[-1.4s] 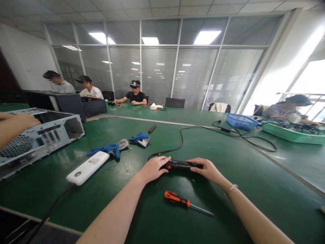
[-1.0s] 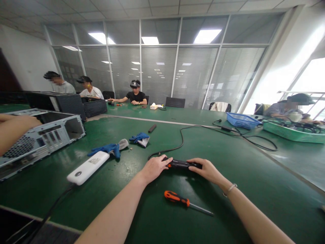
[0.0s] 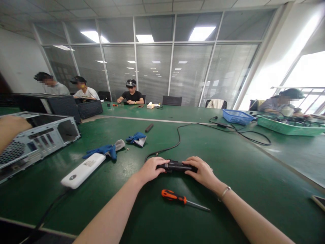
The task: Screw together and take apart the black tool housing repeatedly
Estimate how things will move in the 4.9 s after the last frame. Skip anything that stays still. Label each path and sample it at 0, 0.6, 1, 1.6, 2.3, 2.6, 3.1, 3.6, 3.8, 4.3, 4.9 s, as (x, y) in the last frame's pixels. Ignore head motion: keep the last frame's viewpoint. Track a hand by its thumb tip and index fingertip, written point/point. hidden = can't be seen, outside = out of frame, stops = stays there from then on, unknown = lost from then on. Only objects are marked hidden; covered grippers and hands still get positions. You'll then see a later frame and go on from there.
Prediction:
black corded electric tool body: (177, 167) (177, 166) (180, 169) (175, 169) (173, 169) (179, 172) (171, 169) (185, 175) (184, 175) (185, 174) (180, 174)
black tool housing cover: (176, 165) (176, 163) (179, 167) (172, 165) (169, 166) (168, 166) (168, 166) (172, 171) (171, 171) (172, 170) (175, 171)
orange and black screwdriver: (183, 199) (183, 199) (177, 195) (180, 163) (176, 167) (173, 166) (173, 169) (178, 167) (179, 169) (180, 168) (183, 162)
left hand: (165, 171)/(171, 161) (166, 170)/(170, 160) (166, 172)/(170, 162) (167, 172)/(170, 162) (167, 172)/(170, 162) (167, 172)/(171, 163) (167, 171)/(172, 163) (171, 176)/(175, 169) (171, 176)/(176, 167) stops
right hand: (187, 171)/(183, 164) (184, 170)/(181, 161) (173, 200)/(173, 189) (180, 167)/(180, 154) (175, 171)/(171, 161) (175, 173)/(170, 162) (175, 173)/(170, 164) (178, 173)/(176, 161) (177, 173)/(177, 162) (179, 171)/(178, 159) (182, 167)/(186, 154)

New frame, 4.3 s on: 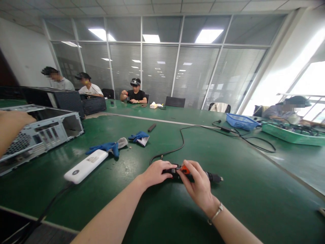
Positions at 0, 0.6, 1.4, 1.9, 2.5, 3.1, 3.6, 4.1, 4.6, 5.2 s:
black corded electric tool body: (188, 176) (183, 176) (183, 174) (179, 174) (176, 174) (179, 172) (179, 171) (179, 171) (179, 172) (184, 171)
black tool housing cover: (175, 171) (178, 173) (180, 171) (177, 171) (175, 171) (177, 169) (177, 168) (176, 167) (176, 168) (184, 168)
orange and black screwdriver: (183, 169) (186, 164) (187, 156) (181, 155) (181, 156) (181, 156) (182, 153) (180, 155) (181, 155) (180, 160)
right hand: (183, 173)/(183, 161) (186, 169)/(191, 156) (182, 158)/(188, 146) (180, 157)/(181, 145) (179, 159)/(180, 146) (181, 159)/(181, 146) (184, 158)/(185, 142) (182, 158)/(184, 144) (182, 158)/(184, 143) (181, 165)/(186, 153)

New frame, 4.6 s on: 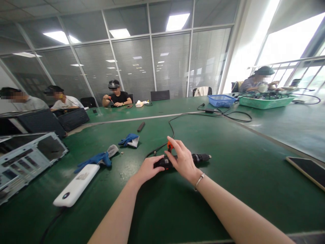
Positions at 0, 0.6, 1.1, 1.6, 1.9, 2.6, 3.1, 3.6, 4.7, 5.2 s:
black corded electric tool body: (171, 164) (175, 162) (173, 162) (188, 161) (189, 161) (188, 161) (187, 160) stops
black tool housing cover: (168, 161) (175, 160) (173, 160) (188, 158) (189, 158) (188, 158) (187, 158) stops
orange and black screwdriver: (170, 148) (168, 154) (165, 155) (163, 158) (163, 156) (159, 159) (160, 157) (160, 158) (160, 157) (159, 160)
left hand: (164, 170)/(167, 156) (161, 170)/(166, 160) (165, 171)/(167, 166) (164, 171)/(166, 167) (164, 171)/(167, 167) (162, 167)/(165, 167) stops
right hand: (169, 152)/(167, 137) (168, 159)/(169, 147) (166, 160)/(164, 148) (164, 161)/(159, 151) (164, 161)/(160, 149) (160, 163)/(154, 152) (162, 160)/(155, 151) (163, 162)/(155, 152) (163, 162)/(157, 151) (162, 165)/(155, 155)

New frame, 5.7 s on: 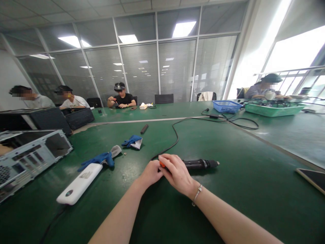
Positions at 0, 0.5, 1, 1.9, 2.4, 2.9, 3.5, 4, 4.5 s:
black corded electric tool body: (189, 165) (179, 168) (182, 168) (183, 166) (183, 163) (255, 148) (263, 149) (261, 148) (259, 147)
black tool housing cover: (188, 163) (177, 165) (181, 165) (182, 164) (182, 160) (256, 146) (263, 147) (261, 145) (260, 144)
orange and black screwdriver: (162, 164) (180, 149) (179, 191) (186, 191) stops
left hand: (164, 170)/(167, 171) (167, 175)/(171, 163) (167, 175)/(171, 161) (167, 174)/(172, 161) (165, 170)/(169, 159) (165, 171)/(168, 165) stops
right hand: (165, 167)/(159, 157) (177, 158)/(185, 141) (183, 194)/(172, 187) (196, 169)/(191, 160) (197, 166)/(191, 157) (260, 151)/(266, 157) (265, 155)/(274, 160) (262, 153)/(271, 156) (263, 151)/(270, 158)

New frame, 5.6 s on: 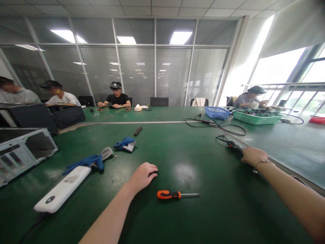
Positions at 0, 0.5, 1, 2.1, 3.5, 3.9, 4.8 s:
black corded electric tool body: (239, 150) (244, 153) (245, 155) (247, 160) (217, 151) (176, 158) (169, 162)
black tool housing cover: (239, 147) (242, 149) (244, 148) (195, 153) (172, 177) (172, 177) (170, 170)
left hand: (156, 174)/(160, 172) (157, 174)/(160, 172) (156, 175)/(159, 173) (156, 174)/(159, 163) (160, 186)/(160, 175) (159, 187)/(160, 175) (157, 175)/(161, 164)
right hand: (239, 152)/(241, 149) (248, 154)/(254, 157) (251, 154)/(253, 156) (205, 158)/(202, 154) (221, 157)/(224, 157) (184, 163)/(181, 156) (181, 177)/(175, 163)

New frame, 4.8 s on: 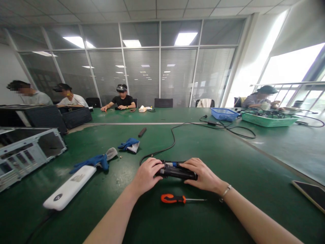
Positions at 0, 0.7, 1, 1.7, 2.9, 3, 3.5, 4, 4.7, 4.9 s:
black corded electric tool body: (174, 165) (172, 167) (172, 166) (171, 166) (172, 170) (172, 170) (173, 170) (173, 171) (170, 174) (171, 175)
black tool housing cover: (175, 174) (172, 164) (172, 163) (171, 162) (172, 166) (172, 166) (173, 167) (173, 168) (169, 170) (169, 172)
orange and black screwdriver: (182, 199) (182, 199) (182, 199) (182, 199) (182, 199) (182, 199) (182, 199) (182, 199) (175, 165) (177, 166)
left hand: (161, 178)/(166, 167) (159, 171)/(163, 162) (155, 169)/(161, 161) (154, 166)/(160, 160) (157, 168)/(162, 162) (157, 168)/(162, 162) (158, 169)/(163, 163) (158, 172)/(163, 165) (162, 179)/(166, 168) (162, 180)/(166, 168)
right hand: (187, 181)/(180, 166) (186, 169)/(178, 162) (185, 168)/(177, 161) (185, 167)/(177, 160) (184, 171)/(178, 163) (185, 172)/(179, 164) (185, 171)/(180, 164) (185, 173)/(180, 166) (174, 172)/(170, 160) (178, 168)/(177, 153)

